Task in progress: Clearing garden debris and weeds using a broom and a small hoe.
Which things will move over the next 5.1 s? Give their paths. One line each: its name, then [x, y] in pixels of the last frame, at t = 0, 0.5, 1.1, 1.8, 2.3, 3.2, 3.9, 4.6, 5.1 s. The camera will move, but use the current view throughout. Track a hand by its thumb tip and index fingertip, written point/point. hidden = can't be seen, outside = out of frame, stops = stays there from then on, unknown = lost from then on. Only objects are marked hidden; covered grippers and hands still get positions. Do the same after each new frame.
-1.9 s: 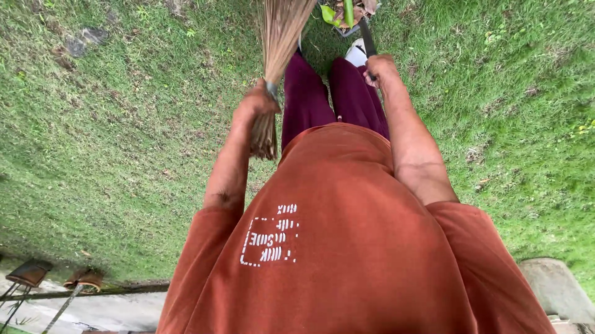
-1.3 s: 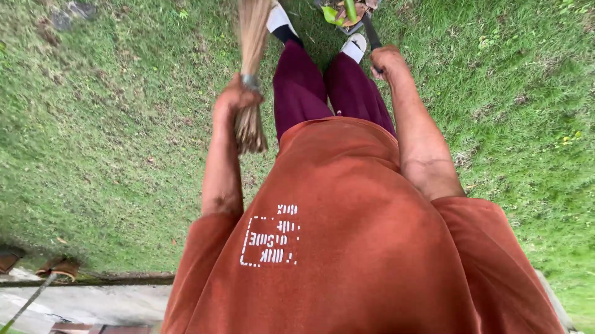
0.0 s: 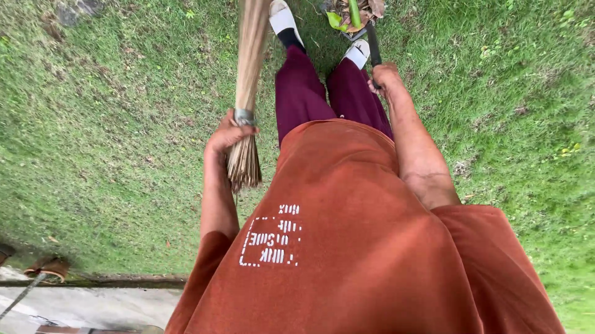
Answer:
stick broom: [247, 83] [273, 93] [261, 85] [252, 84] [259, 74] [263, 98] [261, 94] [246, 88] [260, 50]
long-handled dustpan with leaves: [362, 20] [349, 36] [344, 34] [345, 41] [345, 44] [345, 58] [345, 59] [337, 65] [340, 68]
left hand: [258, 132]/[247, 112] [268, 147]/[247, 115] [248, 133]/[245, 110] [237, 127]/[238, 100] [254, 102]/[250, 111] [245, 140]/[242, 124] [241, 134]/[236, 118] [223, 140]/[221, 124] [249, 82]/[245, 63]
right hand: [374, 70]/[372, 72] [360, 78]/[360, 79] [348, 78]/[348, 79] [344, 82]/[344, 85] [351, 87]/[350, 91] [338, 101]/[339, 101] [336, 110]/[336, 109] [328, 110]/[329, 110] [339, 114]/[338, 115]

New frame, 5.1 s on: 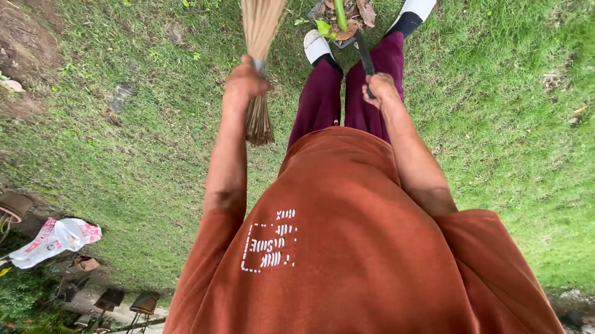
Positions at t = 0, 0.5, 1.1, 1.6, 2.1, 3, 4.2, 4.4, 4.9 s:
stick broom: [258, 48] [267, 92] [275, 66] [261, 91] [310, 136] [325, 125] [343, 128] [335, 150] [339, 145]
long-handled dustpan with leaves: [350, 26] [352, 25] [361, 30] [372, 48] [391, 66] [401, 62] [427, 85] [429, 87] [424, 82]
left hand: [261, 85]/[250, 68] [259, 139]/[251, 132] [262, 105]/[256, 93] [276, 128]/[260, 113] [311, 183]/[292, 156] [335, 161]/[316, 145] [333, 160]/[325, 149] [335, 193]/[318, 169] [341, 173]/[332, 163]
right hand: [368, 76]/[366, 78] [373, 84]/[372, 84] [372, 82]/[374, 83] [410, 121]/[409, 112] [398, 104]/[398, 105] [426, 99]/[425, 101] [447, 127]/[445, 126] [451, 121]/[448, 121] [444, 108]/[440, 111]

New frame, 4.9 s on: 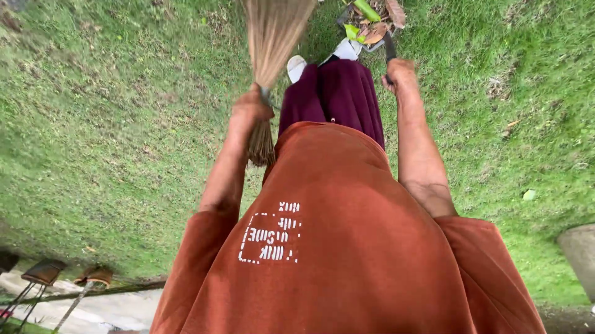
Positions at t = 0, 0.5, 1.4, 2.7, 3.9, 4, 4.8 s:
stick broom: [267, 70] [239, 80] [257, 96] [332, 146] [339, 122] [340, 132] [363, 122]
long-handled dustpan with leaves: [377, 24] [374, 32] [375, 40] [390, 49] [408, 47] [410, 46] [425, 49]
left hand: [264, 107]/[256, 92] [250, 120]/[234, 101] [272, 128]/[256, 115] [340, 191]/[325, 172] [346, 165]/[330, 144] [343, 181]/[330, 158] [361, 176]/[344, 147]
right hand: [391, 60]/[388, 65] [386, 69]/[385, 70] [386, 81]/[383, 81] [432, 97]/[431, 89] [423, 93]/[421, 92] [429, 95]/[428, 91] [423, 95]/[425, 94]

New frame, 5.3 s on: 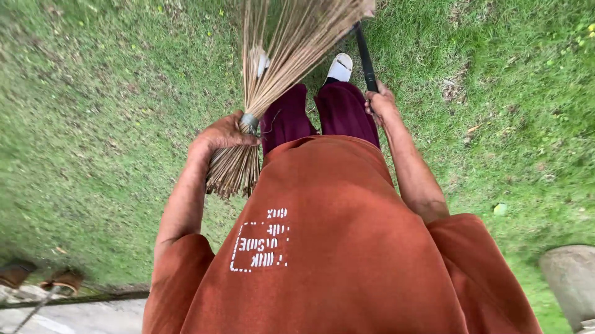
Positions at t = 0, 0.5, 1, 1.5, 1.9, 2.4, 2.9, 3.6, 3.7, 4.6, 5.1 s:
stick broom: [265, 89] [253, 17] outside outside outside outside outside [389, 15] [363, 6] [368, 41] [371, 8]
long-handled dustpan with leaves: [354, 17] outside outside outside outside outside outside outside outside outside outside
left hand: [258, 144]/[248, 120] [256, 63]/[243, 38] [284, 47]/[275, 29] outside [304, 2]/outside outside [354, 66]/[328, 47] [396, 88]/[368, 71] [383, 64]/[356, 50] [398, 93]/[372, 85] [396, 55]/[368, 44]
right hand: [366, 94]/[371, 79] [407, 66]/[418, 52] [437, 8]/[435, 8] outside/[439, 0] outside outside outside outside outside outside outside

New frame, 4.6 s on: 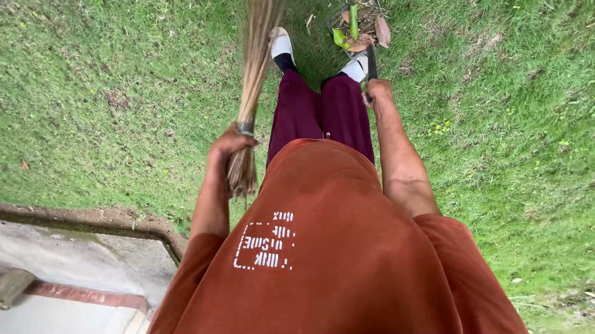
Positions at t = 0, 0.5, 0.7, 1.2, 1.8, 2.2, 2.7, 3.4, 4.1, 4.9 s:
stick broom: [251, 95] [247, 82] [267, 56] [258, 106] [243, 90] [284, 62] [294, 88] outside outside outside
long-handled dustpan with leaves: [363, 32] [364, 33] [365, 34] [365, 32] [356, 37] [355, 40] [369, 31] outside outside outside
left hand: [257, 145]/[248, 127] [251, 126]/[241, 104] [270, 88]/[257, 68] [252, 169]/[239, 143] [240, 141]/[232, 120] [273, 101]/[268, 81] [265, 132]/[263, 113] [338, 45]/[338, 11] outside outside
right hand: [369, 84]/[366, 84] [371, 86]/[369, 87] [372, 87]/[368, 87] [371, 98]/[372, 96] [368, 95]/[365, 96] [361, 85]/[361, 86] [377, 104]/[377, 102] [503, 36]/[495, 37] outside outside

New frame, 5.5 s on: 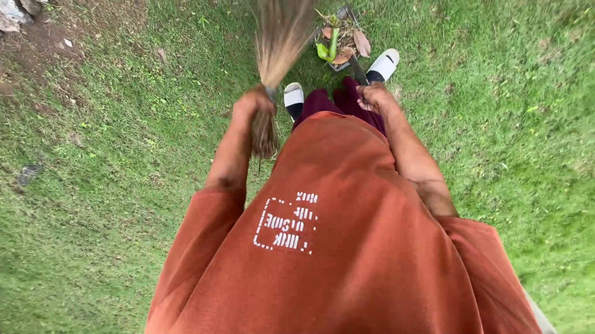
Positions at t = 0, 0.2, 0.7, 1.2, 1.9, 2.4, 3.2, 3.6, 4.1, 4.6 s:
stick broom: [274, 70] [272, 93] [281, 49] [233, 75] [232, 83] [200, 110] [214, 103] [226, 100] [199, 108] [178, 122]
long-handled dustpan with leaves: [344, 45] [345, 43] [345, 43] [343, 45] [335, 48] [330, 51] [327, 51] [326, 49] stops
left hand: [273, 109]/[268, 92] [260, 146]/[254, 123] [263, 86]/[263, 67] [244, 107]/[235, 90] [233, 139]/[222, 117] [213, 143]/[208, 124] [218, 127]/[228, 129] [250, 139]/[232, 123] [217, 136]/[210, 125] [206, 142]/[198, 128]
right hand: [356, 88]/[360, 89] [366, 82]/[369, 83] [366, 84]/[371, 83] [361, 94]/[365, 96] [352, 100]/[351, 101] [346, 94]/[348, 94] [340, 111]/[341, 109] [340, 112]/[341, 111] [348, 104]/[349, 103] [348, 104]/[347, 102]

